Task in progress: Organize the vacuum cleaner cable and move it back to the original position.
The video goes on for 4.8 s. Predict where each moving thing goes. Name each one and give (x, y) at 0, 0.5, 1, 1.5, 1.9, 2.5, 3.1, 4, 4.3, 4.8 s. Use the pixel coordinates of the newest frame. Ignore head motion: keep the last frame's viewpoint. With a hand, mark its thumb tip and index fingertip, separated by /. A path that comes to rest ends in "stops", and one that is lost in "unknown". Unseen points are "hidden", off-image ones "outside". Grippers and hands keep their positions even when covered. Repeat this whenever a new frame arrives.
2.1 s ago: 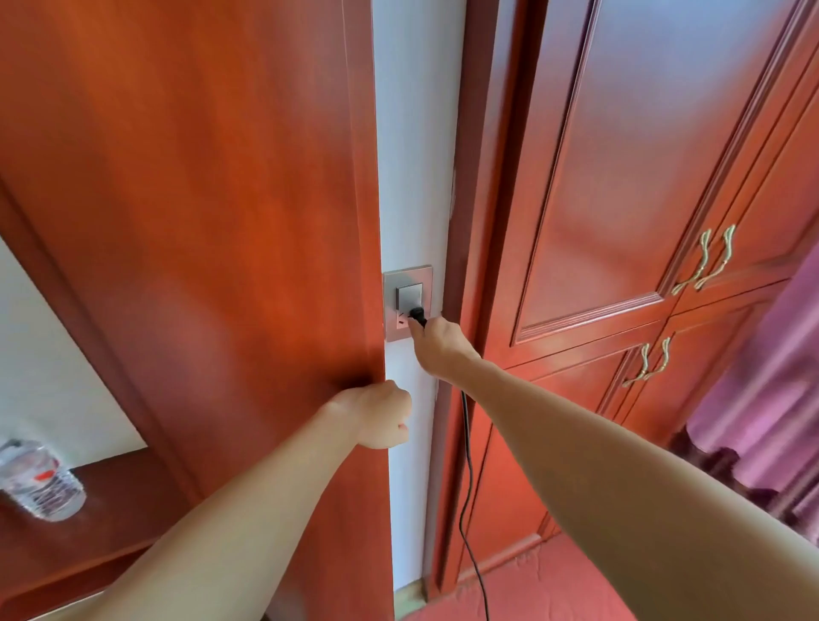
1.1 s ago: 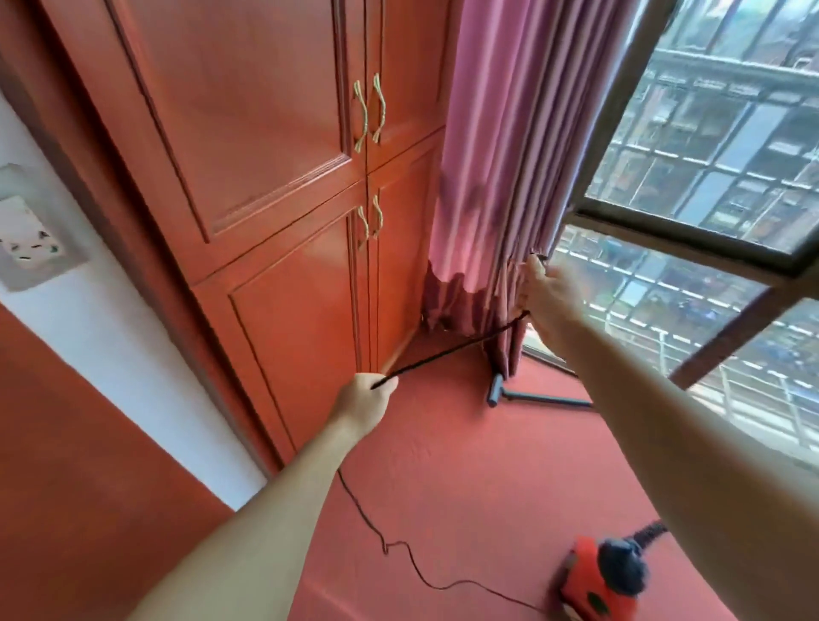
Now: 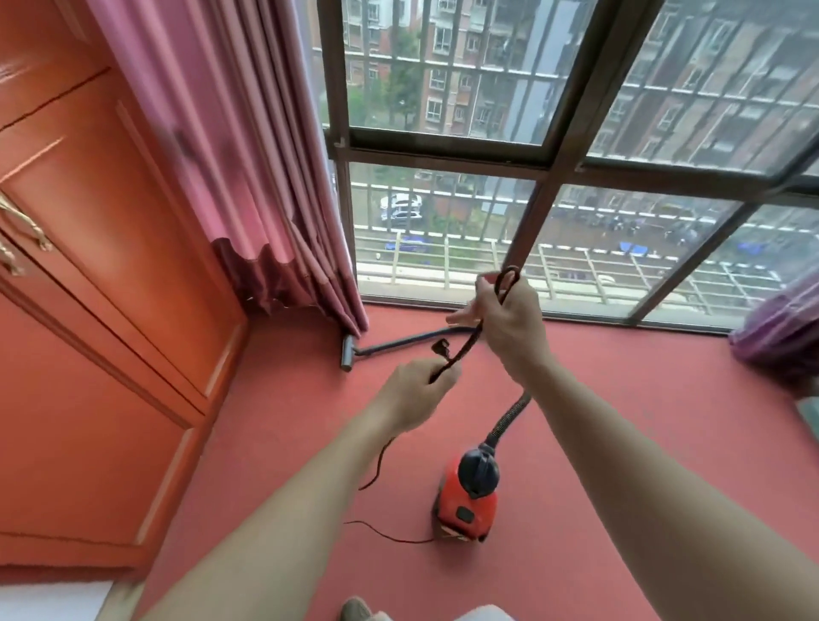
black power cord with plug: (471, 341) (536, 294) (609, 352) (704, 382) (768, 387) outside (771, 399) (707, 298) (650, 348) (575, 333)
left hand: (457, 363)/(435, 388) (492, 292)/(492, 328) (597, 320)/(616, 346) (669, 330)/(683, 379) (683, 329)/(708, 355) (770, 332)/(761, 351) (792, 316)/(768, 321) (618, 358)/(636, 399) (620, 336)/(645, 369) (556, 369)/(578, 386)
right hand: (483, 281)/(479, 287) (539, 278)/(543, 290) (568, 306)/(557, 325) (680, 341)/(683, 362) outside/(786, 390) outside (726, 409)/(774, 416) (699, 301)/(702, 323) (672, 373)/(654, 354) (570, 346)/(556, 356)

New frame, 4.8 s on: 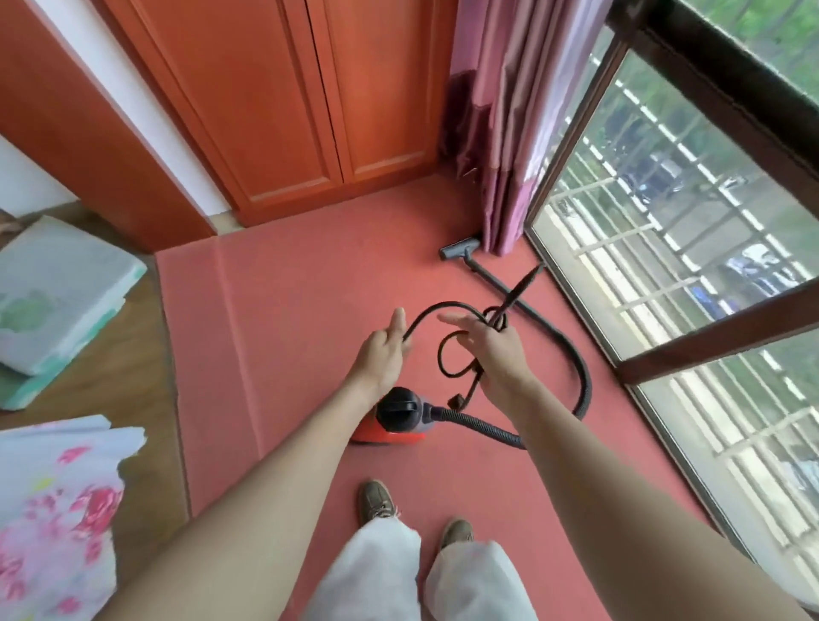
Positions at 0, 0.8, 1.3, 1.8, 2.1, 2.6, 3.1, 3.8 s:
black power cord with plug: (484, 327) (402, 346) (376, 388) (413, 368) (399, 360) (354, 392) (375, 393) (393, 405)
left hand: (401, 309)/(413, 362) (343, 373)/(343, 395) (368, 364)/(368, 378) (384, 403)/(374, 395) (367, 402)/(357, 410) (331, 391)/(337, 386) (374, 400)/(372, 399) (383, 415)/(388, 411)
right hand: (449, 317)/(445, 324) (384, 348)/(390, 355) (359, 394)/(371, 402) (403, 348)/(412, 364) (382, 371)/(394, 373) (367, 393)/(370, 395) (382, 397)/(384, 390) (400, 410)/(403, 404)

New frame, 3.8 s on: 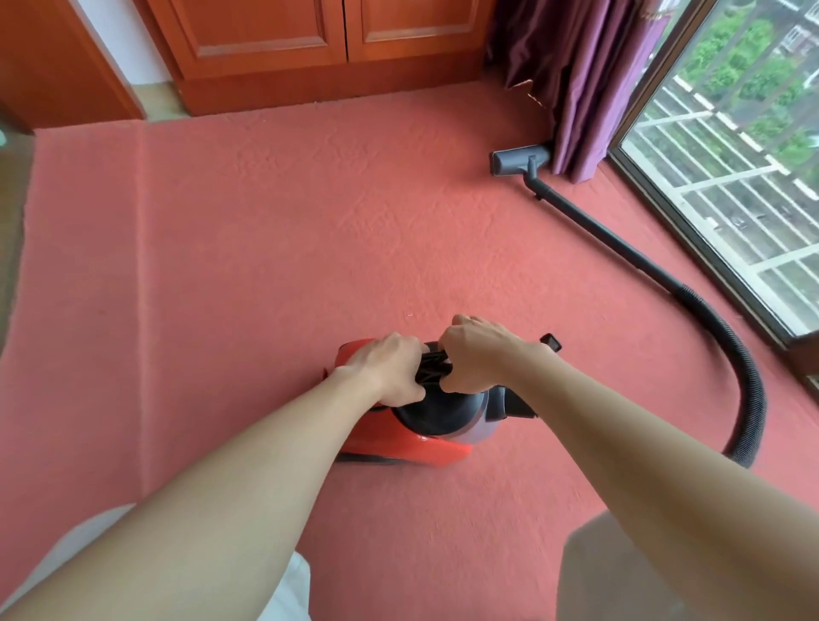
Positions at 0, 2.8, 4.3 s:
black power cord with plug: (434, 365) hidden (642, 385)
red canister vacuum cleaner: (412, 407) hidden (572, 409)
black vacuum wand with floor nozzle and hose: (604, 236) hidden (496, 311)

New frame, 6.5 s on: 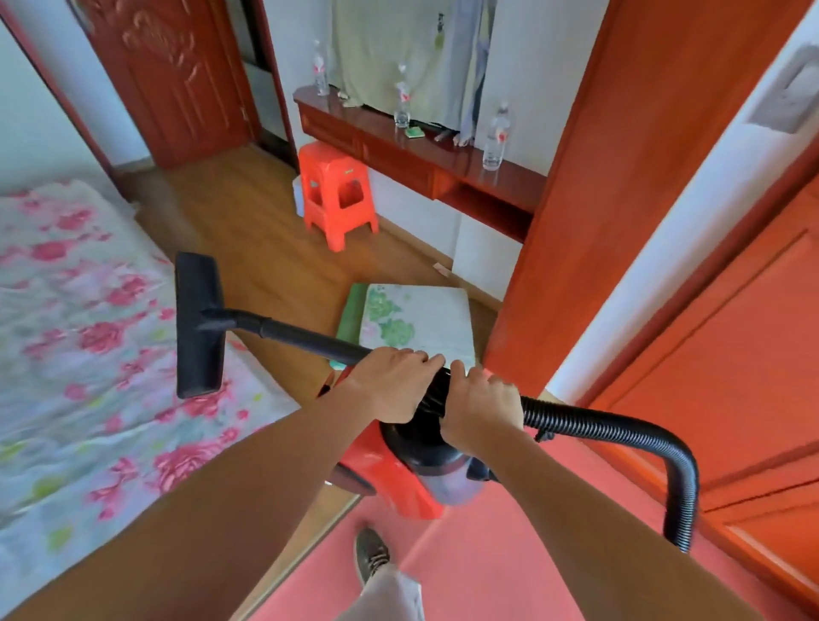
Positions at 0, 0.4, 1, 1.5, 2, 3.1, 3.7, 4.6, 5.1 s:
black power cord with plug: (435, 399) (386, 289) (334, 207) (261, 183) (192, 131) (124, 74) (136, 61) (154, 64) (181, 84)
red canister vacuum cleaner: (409, 455) (368, 326) (332, 232) (267, 204) (191, 150) (124, 87) (141, 70) (155, 68) (178, 87)
black vacuum wand with floor nozzle and hose: (326, 346) (296, 252) (258, 190) (192, 183) (123, 123) (71, 75) (94, 62) (121, 68) (151, 90)
left hand: (409, 389)/(430, 365) (367, 283)/(383, 265) (321, 212)/(328, 193) (251, 190)/(252, 175) (185, 136)/(185, 124) (118, 78)/(115, 70) (131, 64)/(128, 58) (149, 66)/(147, 64) (176, 86)/(173, 84)
right hand: (447, 410)/(457, 378) (397, 291)/(402, 270) (345, 210)/(344, 191) (272, 182)/(267, 170) (202, 132)/(199, 122) (130, 76)/(126, 68) (141, 61)/(136, 55) (156, 61)/(150, 59) (187, 81)/(182, 80)

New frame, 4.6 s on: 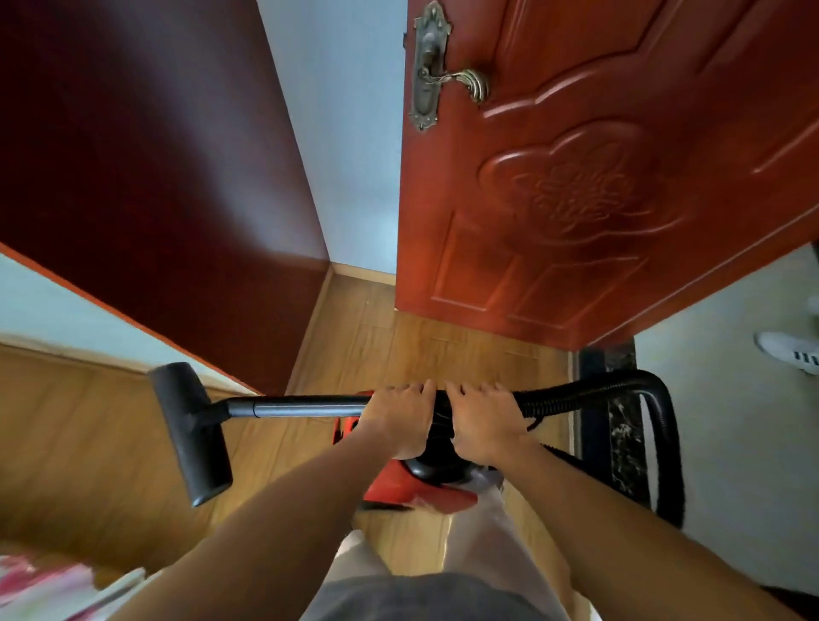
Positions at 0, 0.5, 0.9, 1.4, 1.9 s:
black power cord with plug: (442, 420) (506, 371) (468, 348) (451, 326) (445, 320)
red canister vacuum cleaner: (420, 467) (487, 387) (455, 356) (442, 332) (436, 326)
black vacuum wand with floor nozzle and hose: (326, 406) (424, 349) (409, 327) (404, 308) (404, 306)
left hand: (419, 423)/(426, 397) (489, 369)/(491, 346) (459, 350)/(462, 328) (440, 329)/(446, 310) (437, 320)/(438, 311)
right hand: (452, 428)/(449, 388) (526, 380)/(522, 357) (480, 350)/(480, 334) (462, 330)/(462, 315) (454, 327)/(454, 312)

